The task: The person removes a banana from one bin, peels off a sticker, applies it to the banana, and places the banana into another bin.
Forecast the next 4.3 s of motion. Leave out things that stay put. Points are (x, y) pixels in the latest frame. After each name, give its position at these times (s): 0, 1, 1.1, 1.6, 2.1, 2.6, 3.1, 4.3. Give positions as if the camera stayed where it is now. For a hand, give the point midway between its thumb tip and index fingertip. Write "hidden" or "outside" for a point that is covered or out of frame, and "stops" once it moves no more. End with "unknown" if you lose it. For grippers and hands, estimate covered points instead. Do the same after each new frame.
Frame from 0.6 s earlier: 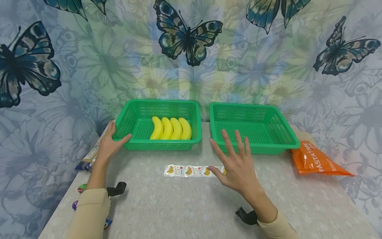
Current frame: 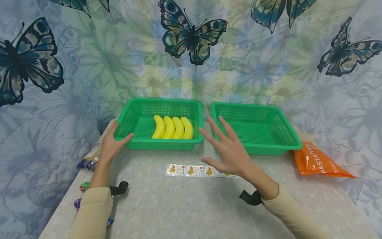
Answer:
right hand: (195, 144) (164, 113) (161, 112) (156, 112) (155, 115) (157, 122) (152, 125) (157, 118)

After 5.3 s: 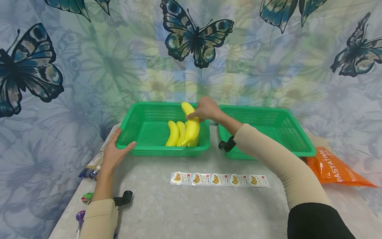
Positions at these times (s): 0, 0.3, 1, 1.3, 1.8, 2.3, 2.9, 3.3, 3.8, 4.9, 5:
yellow banana: (193, 124) (204, 137) (216, 183) (222, 200) (226, 214) (227, 215) stops
right hand: (188, 119) (198, 133) (208, 170) (215, 186) (217, 200) (218, 201) (218, 201) (218, 202) stops

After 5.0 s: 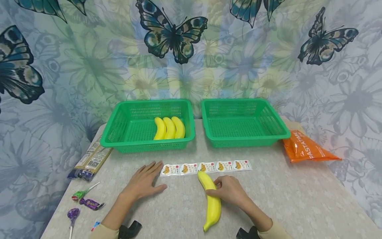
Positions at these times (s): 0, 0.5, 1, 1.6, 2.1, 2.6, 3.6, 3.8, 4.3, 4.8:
white sticker with banana picture: (171, 170) (171, 170) (171, 170) (171, 170) (170, 171) (170, 171) (174, 170) (176, 171) (182, 165) (187, 161)
right hand: (205, 189) (200, 177) (169, 165) (164, 167) (163, 170) (163, 167) (168, 167) (169, 165) (175, 160) (181, 155)

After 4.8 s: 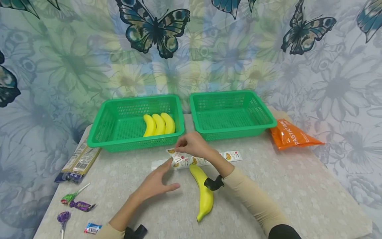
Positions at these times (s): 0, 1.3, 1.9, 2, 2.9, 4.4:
white sticker with banana picture: (175, 156) (199, 158) (202, 180) (203, 181) stops
right hand: (170, 151) (195, 153) (199, 174) (199, 176) (200, 178) (202, 182)

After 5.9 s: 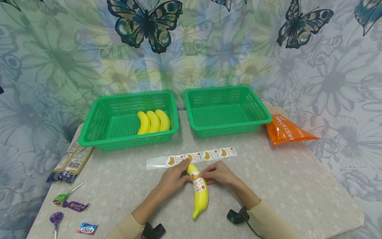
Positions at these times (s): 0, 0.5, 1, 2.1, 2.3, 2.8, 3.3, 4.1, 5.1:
yellow banana: (201, 190) (202, 189) (201, 189) (202, 189) (202, 189) (202, 189) (202, 190) (204, 188) (227, 162)
white sticker with banana picture: (198, 182) (199, 182) (198, 182) (199, 181) (198, 181) (199, 182) (199, 182) (200, 181) (222, 155)
left hand: (187, 168) (187, 176) unknown
right hand: (195, 176) (196, 175) (195, 180) (195, 179) (196, 179) (196, 180) (195, 179) (196, 178) (218, 152)

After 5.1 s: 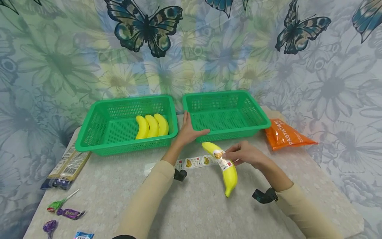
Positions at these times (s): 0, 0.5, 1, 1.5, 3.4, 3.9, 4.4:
yellow banana: (227, 167) (237, 134) (239, 104) (238, 110) (240, 117) stops
white sticker with banana picture: (223, 160) (232, 128) (235, 100) (236, 106) (239, 117) stops
right hand: (218, 156) (229, 123) (231, 98) (232, 105) (236, 114) (236, 113) (231, 115)

